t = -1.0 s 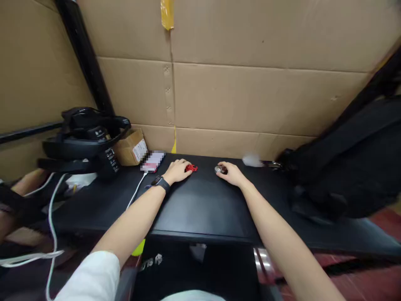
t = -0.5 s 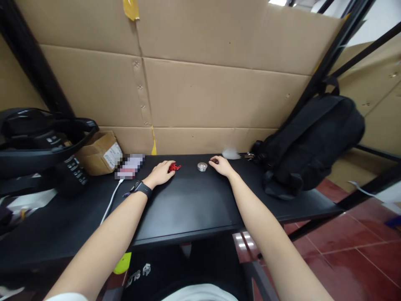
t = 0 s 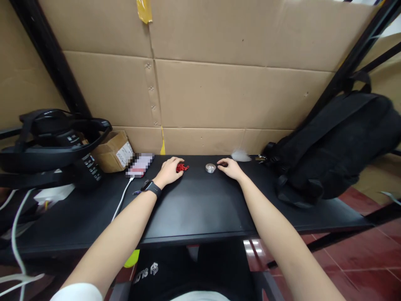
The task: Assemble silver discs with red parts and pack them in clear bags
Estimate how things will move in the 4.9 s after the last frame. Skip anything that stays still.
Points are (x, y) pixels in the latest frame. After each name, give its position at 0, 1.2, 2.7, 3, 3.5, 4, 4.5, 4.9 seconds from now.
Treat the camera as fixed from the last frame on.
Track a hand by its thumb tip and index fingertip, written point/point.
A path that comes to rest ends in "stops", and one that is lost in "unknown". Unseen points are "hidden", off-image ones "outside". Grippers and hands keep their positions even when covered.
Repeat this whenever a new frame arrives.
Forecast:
silver disc: hidden hidden (212, 167) (209, 164) (196, 166) (198, 166) (200, 168) (200, 168)
small red part: hidden hidden (191, 168) (190, 165) (192, 167) (195, 165) (199, 168) (199, 168)
left hand: (180, 170)/(185, 163) (185, 169)/(186, 171) (191, 170)/(192, 169) (191, 166)/(192, 168) (195, 167)/(197, 169) (195, 167)/(197, 168) (198, 169)/(198, 169) (198, 170)/(198, 171)
right hand: (218, 167)/(217, 165) (209, 170)/(207, 166) (211, 170)/(210, 166) (205, 170)/(205, 161) (195, 172)/(197, 163) (196, 172)/(199, 165) (199, 168)/(200, 168) (200, 170)/(200, 173)

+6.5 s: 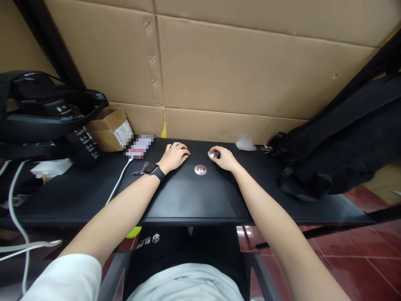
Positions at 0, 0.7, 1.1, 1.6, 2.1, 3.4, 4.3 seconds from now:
silver disc: hidden (214, 152) (214, 153) (216, 155) (203, 151) (202, 154) (192, 159)
small red part: hidden hidden (191, 157) (195, 156) (198, 152) (201, 154) (190, 158)
left hand: (188, 156)/(190, 158) (188, 156)/(190, 154) (188, 156)/(188, 158) (191, 157)/(192, 158) (198, 152)/(198, 154) (199, 153)/(199, 153) (191, 156)/(191, 158)
right hand: (212, 159)/(210, 152) (214, 157)/(212, 149) (214, 158)/(212, 149) (216, 160)/(213, 152) (200, 158)/(202, 146) (201, 155)/(203, 157) (198, 168)/(198, 166)

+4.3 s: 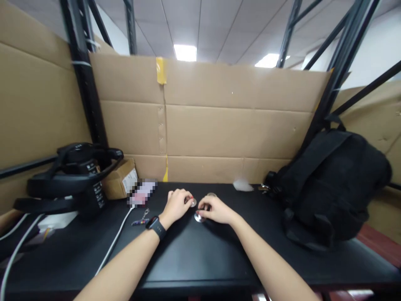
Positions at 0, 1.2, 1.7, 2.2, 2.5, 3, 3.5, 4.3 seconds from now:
silver disc: (199, 217) (201, 214) (201, 214) (201, 214) (201, 214) (201, 214) (200, 214) (207, 211)
right hand: (199, 212)/(199, 209) (209, 199)/(205, 201) (224, 194)/(216, 194) (227, 193)/(222, 190) (211, 189)/(208, 187) (205, 212)/(202, 202) (200, 217)/(197, 215) (210, 208)/(210, 212)

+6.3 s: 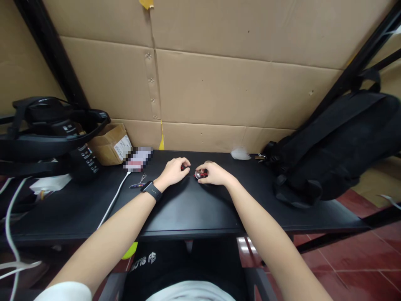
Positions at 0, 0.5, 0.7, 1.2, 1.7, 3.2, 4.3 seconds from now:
small clear plastic bag: hidden (237, 153) (239, 154) (237, 153) hidden (223, 156) (196, 161)
right hand: (199, 181)/(195, 171) (235, 159)/(235, 156) (241, 162)/(243, 156) (241, 160)/(240, 155) unknown

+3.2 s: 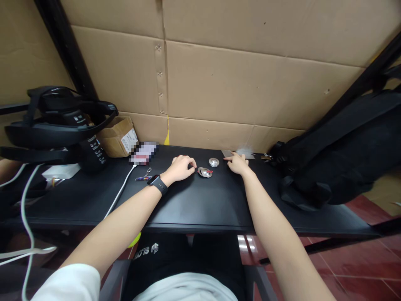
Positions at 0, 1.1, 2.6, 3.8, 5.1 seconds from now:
small clear plastic bag: (228, 154) (201, 157) (198, 161) (200, 164) (201, 174)
left hand: (192, 168)/(195, 169) (195, 169)/(198, 164) (200, 179)/(203, 174) (197, 185)/(204, 178) (189, 169)/(198, 167)
right hand: (229, 162)/(224, 159) (210, 179)/(201, 169) (213, 172)/(204, 166) (209, 177)/(206, 174) (210, 173)/(203, 169)

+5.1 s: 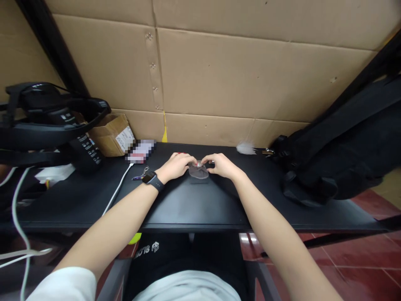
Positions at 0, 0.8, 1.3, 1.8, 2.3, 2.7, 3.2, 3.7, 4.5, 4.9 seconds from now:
silver disc: (200, 165) (197, 164) (198, 163) (199, 162) (173, 143) (175, 145) hidden hidden hidden hidden
silver disc: (199, 165) (195, 164) (196, 163) (197, 162) (172, 143) (175, 146) hidden hidden hidden hidden
small red part: hidden hidden hidden (201, 163) (175, 142) hidden hidden hidden hidden hidden
small clear plastic bag: (199, 171) (195, 164) (197, 163) (197, 164) (173, 142) stops
left hand: (187, 167)/(195, 165) (189, 164)/(187, 165) (197, 171)/(197, 163) (195, 159)/(194, 160) (169, 141)/(168, 141) (169, 143)/(172, 139) (176, 152)/(181, 152) (178, 162)/(182, 154) (180, 157)/(181, 157) (184, 155)/(187, 155)
right hand: (208, 170)/(200, 166) (203, 167)/(198, 166) (202, 166)/(198, 164) (203, 161)/(200, 159) (210, 154)/(209, 150) (214, 156)/(212, 154) (212, 164)/(210, 156) (211, 165)/(209, 157) (213, 163)/(210, 156) (215, 164)/(210, 155)

